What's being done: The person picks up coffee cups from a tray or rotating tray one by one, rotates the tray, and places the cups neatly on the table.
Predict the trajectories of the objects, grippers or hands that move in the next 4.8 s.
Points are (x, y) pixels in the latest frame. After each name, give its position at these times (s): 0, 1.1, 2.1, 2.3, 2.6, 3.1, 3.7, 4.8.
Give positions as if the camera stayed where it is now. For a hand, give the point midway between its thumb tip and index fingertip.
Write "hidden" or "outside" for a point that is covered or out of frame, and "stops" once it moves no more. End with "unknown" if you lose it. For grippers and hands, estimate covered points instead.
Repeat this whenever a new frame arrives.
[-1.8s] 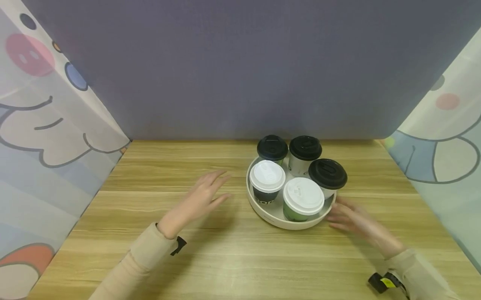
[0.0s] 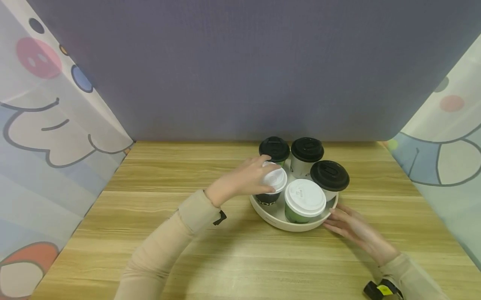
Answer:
black cup with white lid: (269, 183) (269, 184) (261, 168) (252, 164) (242, 161) (226, 158) (214, 155) (209, 158)
left hand: (279, 181) (282, 185) (271, 167) (261, 162) (249, 158) (231, 153) (218, 149) (212, 151)

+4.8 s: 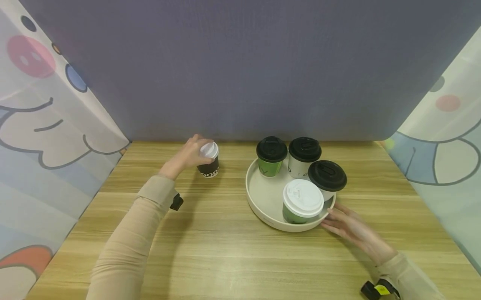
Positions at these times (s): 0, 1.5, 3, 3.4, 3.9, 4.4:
green cup with white lid: (302, 202) (302, 202) (302, 202) (302, 202) (296, 201) (287, 199)
white cup with black lid: (326, 180) (326, 180) (326, 180) (326, 180) (325, 185) (322, 191)
left hand: (210, 152) (228, 159) (280, 220) (282, 227) (273, 222) (262, 214)
right hand: (334, 209) (334, 209) (333, 185) unknown

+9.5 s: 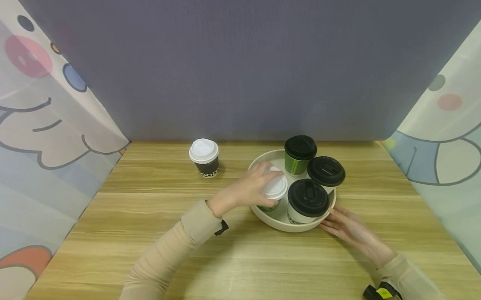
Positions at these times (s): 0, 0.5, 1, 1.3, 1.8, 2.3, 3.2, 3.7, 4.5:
green cup with white lid: (269, 187) (263, 174) (248, 158) (239, 153) (234, 152) (232, 157) stops
left hand: (281, 190) (273, 175) (256, 155) (248, 150) (241, 147) (239, 151) stops

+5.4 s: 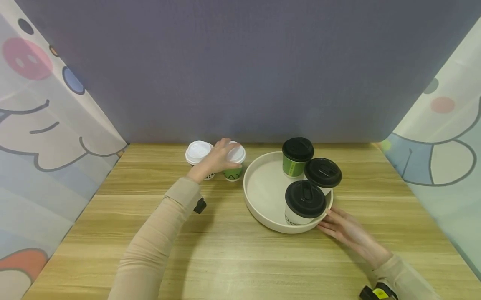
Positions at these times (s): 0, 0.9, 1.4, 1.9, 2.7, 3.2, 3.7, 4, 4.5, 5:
white cup with black lid: (304, 203) (304, 203) (304, 203) (304, 203) (304, 203) (302, 203) (295, 203) (291, 203) (284, 201) (284, 201)
left hand: (240, 156) (242, 159) (253, 181) (255, 188) (271, 224) (268, 224) (259, 216) (255, 212) (250, 206) (252, 208)
right hand: (329, 212) (329, 210) (340, 198) (338, 190) (335, 187) (334, 190) (333, 197) (334, 200) (332, 205) (329, 206)

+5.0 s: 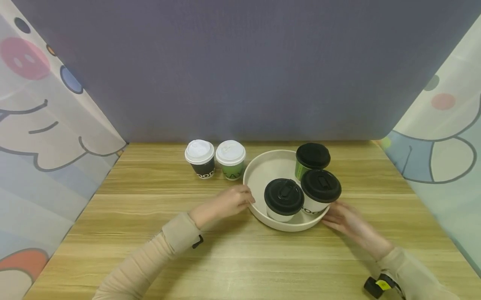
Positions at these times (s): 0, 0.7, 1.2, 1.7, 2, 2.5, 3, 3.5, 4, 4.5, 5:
white cup with black lid: (283, 200) (284, 200) (281, 199) (271, 195) (268, 193) stops
left hand: (251, 207) (262, 220) (261, 217) (251, 207) (249, 202) (246, 199) (248, 194) (245, 182) (249, 174) (264, 176) (278, 186)
right hand: (329, 204) (333, 192) (334, 196) (330, 206) (330, 209) stops

